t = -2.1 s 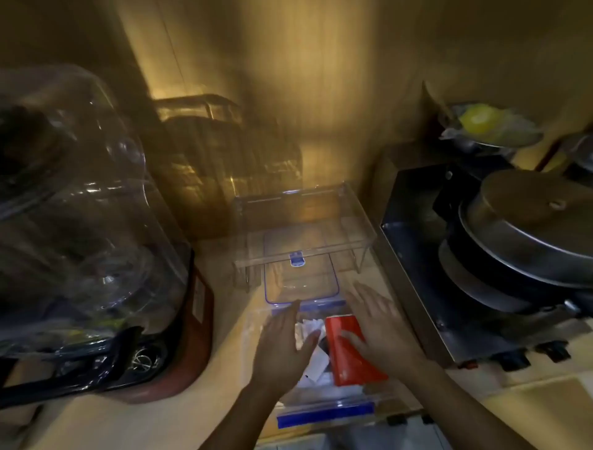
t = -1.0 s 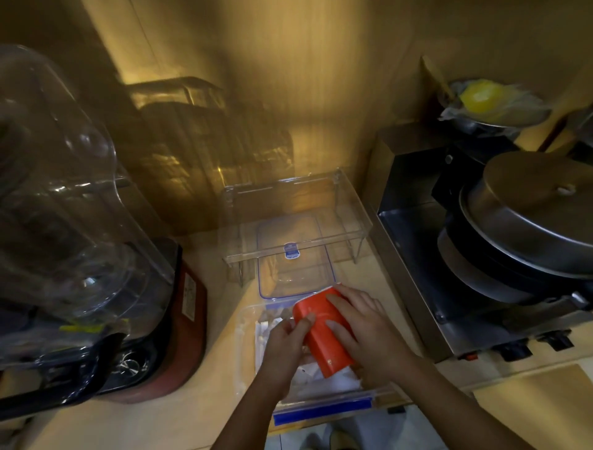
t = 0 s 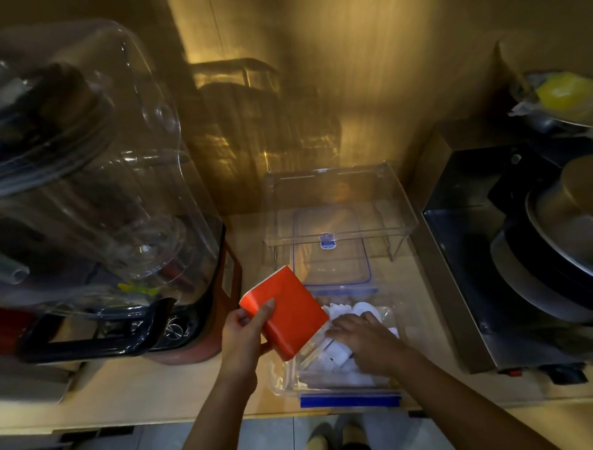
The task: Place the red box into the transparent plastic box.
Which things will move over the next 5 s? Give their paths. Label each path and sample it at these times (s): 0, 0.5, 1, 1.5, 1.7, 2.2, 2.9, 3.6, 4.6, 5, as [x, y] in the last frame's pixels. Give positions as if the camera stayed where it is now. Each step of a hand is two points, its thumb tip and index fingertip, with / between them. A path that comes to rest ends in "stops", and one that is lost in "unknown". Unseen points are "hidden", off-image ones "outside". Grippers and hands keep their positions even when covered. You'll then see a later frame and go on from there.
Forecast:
red box: [284, 312] [285, 311] [281, 305] [278, 299] [281, 304] [280, 302] [276, 303] [319, 325] [326, 314] [320, 323]
white plug charger: [338, 352] [338, 357] [351, 336] [366, 312] stops
bunch of white stick packets: [326, 364] [324, 359] [332, 345] [329, 355] [329, 363] [332, 367] [322, 373] [327, 372] [339, 359] [339, 359]
left hand: [272, 300]/[259, 299] [274, 300]/[259, 299] [269, 296]/[250, 296] [266, 291]/[247, 292] [269, 297]/[250, 297] [274, 301]/[254, 294] [266, 302]/[247, 298] [322, 313]/[319, 291] [331, 316]/[330, 284] [316, 326]/[312, 297]
right hand: [349, 354]/[325, 328] [349, 362]/[336, 340] [370, 315]/[360, 296] [314, 337]/[285, 327] [315, 328]/[311, 322] [335, 356]/[310, 337] [316, 351]/[314, 349] [346, 379]/[338, 349] [332, 330]/[334, 298] [329, 320]/[329, 315]

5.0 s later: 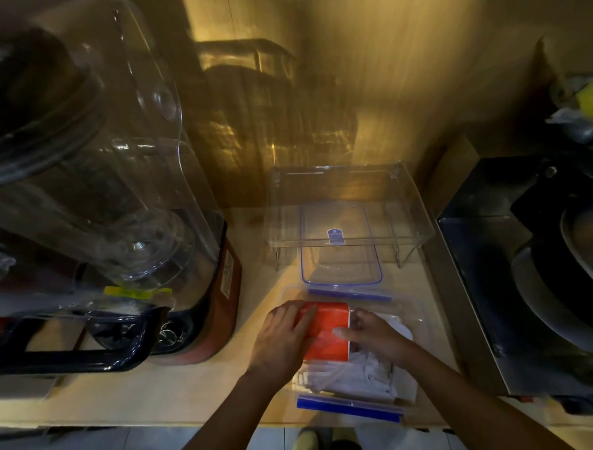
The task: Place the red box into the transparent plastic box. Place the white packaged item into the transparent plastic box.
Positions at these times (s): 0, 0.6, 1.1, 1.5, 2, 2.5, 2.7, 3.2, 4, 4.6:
bunch of white stick packets: [341, 376] [341, 376] [332, 380] [353, 378] [358, 379] [362, 381] [361, 382] [362, 381] [359, 385] [355, 387]
left hand: [318, 336]/[315, 304] [312, 346]/[318, 308] [320, 359]/[323, 338] [352, 378]/[350, 368] [351, 378]/[349, 353] [359, 382]/[356, 367] [356, 383]/[358, 370] [357, 383]/[358, 360] [357, 385]/[361, 366] [351, 381]/[350, 370]
right hand: [333, 330]/[332, 323] [340, 356]/[342, 341] [335, 375]/[325, 363] [372, 365]/[367, 358] [380, 353]/[369, 339] [381, 356]/[372, 342] [377, 376]/[366, 351] [391, 382]/[379, 337] [381, 383]/[363, 349] [370, 382]/[363, 377]

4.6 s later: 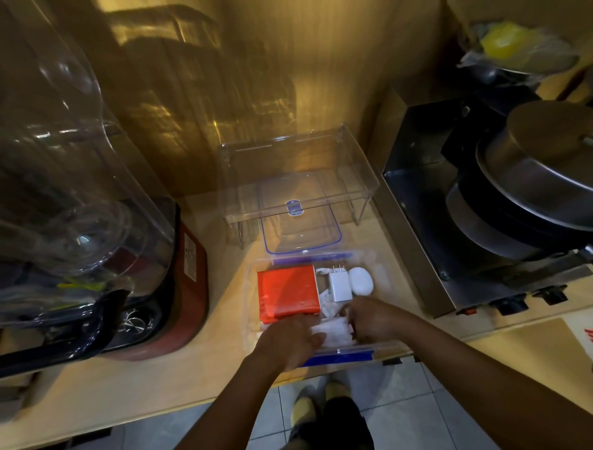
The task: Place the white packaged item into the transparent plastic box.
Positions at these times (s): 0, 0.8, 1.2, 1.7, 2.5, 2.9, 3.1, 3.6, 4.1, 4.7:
white plug charger: [340, 285] [340, 285] [340, 285] [338, 282] [349, 298] [354, 308] [357, 313] stops
brown and white sachet: hidden hidden hidden hidden hidden [322, 278] [324, 274] [312, 291] [286, 315] [299, 301]
brown and white sachet: [328, 302] [328, 302] [328, 302] [328, 302] [328, 302] [328, 302] [328, 302] [328, 302] [326, 301] [328, 269]
left hand: [325, 331]/[324, 323] [312, 323]/[298, 321] [319, 327]/[315, 331] [321, 329]/[316, 334] [318, 325]/[316, 331] [318, 322]/[320, 320] [320, 307]/[327, 299] [308, 283]/[317, 278] [268, 288]/[287, 304] [281, 276]/[299, 285]
right hand: [343, 329]/[336, 326] [348, 335]/[342, 339] [342, 313]/[342, 315] [329, 288]/[347, 277] [334, 285]/[328, 279] [328, 284]/[321, 274] [328, 268]/[330, 273] [311, 275]/[312, 281] [326, 305]/[312, 278] [332, 267]/[339, 267]

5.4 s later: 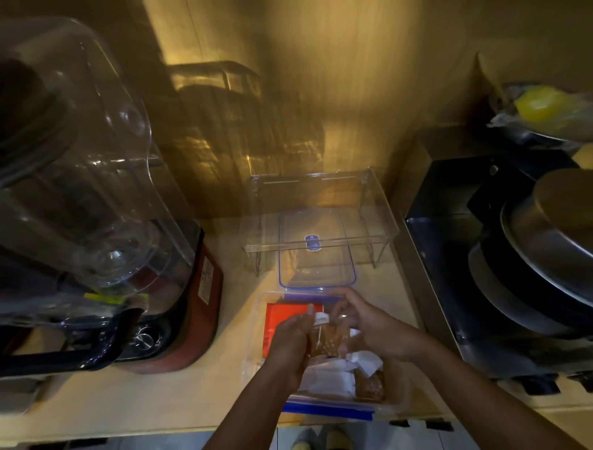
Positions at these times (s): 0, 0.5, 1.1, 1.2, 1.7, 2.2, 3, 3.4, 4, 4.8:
white plug charger: [367, 362] [367, 362] [367, 362] [367, 362] [367, 362] [357, 357] [333, 334] stops
brown and white sachet: [321, 334] [317, 352] [332, 371] [331, 364] [327, 359] [304, 354] [316, 373] [319, 371] [312, 354] [322, 365]
brown and white sachet: [339, 332] [330, 354] [338, 373] [337, 367] [331, 362] [307, 355] [318, 374] [321, 372] [314, 356] hidden
brown and white sachet: [370, 384] [370, 384] [370, 384] [370, 384] [370, 384] [370, 384] [370, 384] [367, 384] [374, 355] [331, 369]
left hand: [315, 308]/[328, 319] [320, 326]/[328, 331] [341, 360]/[353, 353] [340, 359]/[348, 349] [319, 347]/[322, 360] [298, 342]/[306, 344] [310, 357]/[317, 370] [313, 355]/[321, 367] [307, 339]/[314, 346] [313, 344]/[322, 351]
right hand: [337, 351]/[319, 298] [327, 343]/[332, 337] [316, 353]/[326, 350] [319, 348]/[329, 346] [325, 345]/[328, 344] [355, 363]/[357, 335] [348, 334]/[348, 328] [353, 382]/[350, 364] [370, 335]/[368, 335] [327, 345]/[333, 343]

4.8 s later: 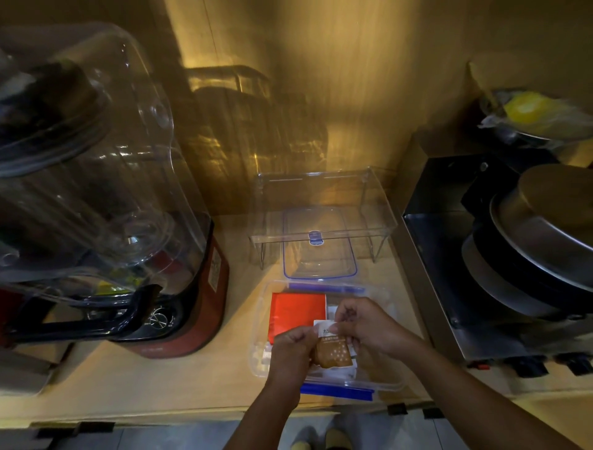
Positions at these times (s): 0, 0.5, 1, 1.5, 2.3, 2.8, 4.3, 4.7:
white plug charger: [332, 313] [332, 313] [332, 313] [332, 313] [332, 313] [332, 313] [314, 295] [306, 307]
white round case: [367, 312] [367, 312] [367, 312] [367, 312] [367, 312] [367, 312] [360, 308] [345, 312]
bunch of white stick packets: [324, 371] [324, 371] [324, 371] [324, 371] [294, 347] [320, 353] stops
brown and white sachet: [324, 345] [333, 345] [370, 364] [376, 371] [373, 374] [372, 376] [371, 364] [371, 364]
brown and white sachet: [334, 347] [340, 347] [372, 365] [378, 372] [374, 375] [373, 377] [372, 366] [372, 366]
left hand: [316, 326]/[325, 332] [326, 329]/[331, 341] [371, 360]/[371, 351] [368, 353]/[374, 339] [359, 364]/[354, 355] [324, 334]/[326, 312] [317, 299]/[315, 294] [308, 309]/[301, 302]
right hand: [330, 327]/[335, 325] [335, 327]/[334, 320] [367, 338]/[365, 336] [383, 346]/[384, 344] [347, 351]/[344, 350] [348, 355]/[345, 357] [346, 309]/[347, 289] [352, 315]/[345, 299]

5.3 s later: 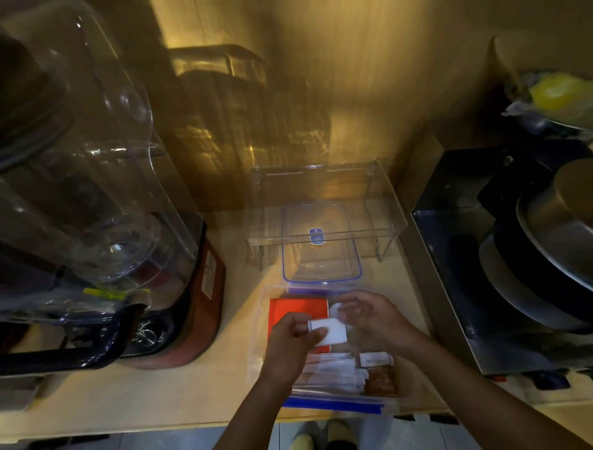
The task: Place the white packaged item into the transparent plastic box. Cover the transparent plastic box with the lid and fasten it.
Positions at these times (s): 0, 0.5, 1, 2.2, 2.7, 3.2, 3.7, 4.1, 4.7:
clear lid with blue rim: [319, 241] [319, 241] [319, 241] [321, 237] [340, 254] [365, 324] [338, 327] [331, 329] [331, 333]
white plug charger: [327, 331] [356, 334] [343, 342] stops
left hand: [323, 330]/[315, 320] [327, 319]/[324, 299] [305, 341]/[304, 296] [287, 261]/[288, 270] [289, 270]/[294, 273] [297, 288]/[299, 293] [280, 315]/[276, 293] [273, 319]/[261, 297] [265, 329]/[265, 309]
right hand: [335, 316]/[332, 301] [357, 347]/[354, 316] [352, 350]/[343, 325] [353, 258]/[354, 262] [387, 260]/[380, 253] [426, 284]/[413, 268] [387, 327]/[399, 290] [383, 326]/[404, 298] [385, 333]/[407, 306]

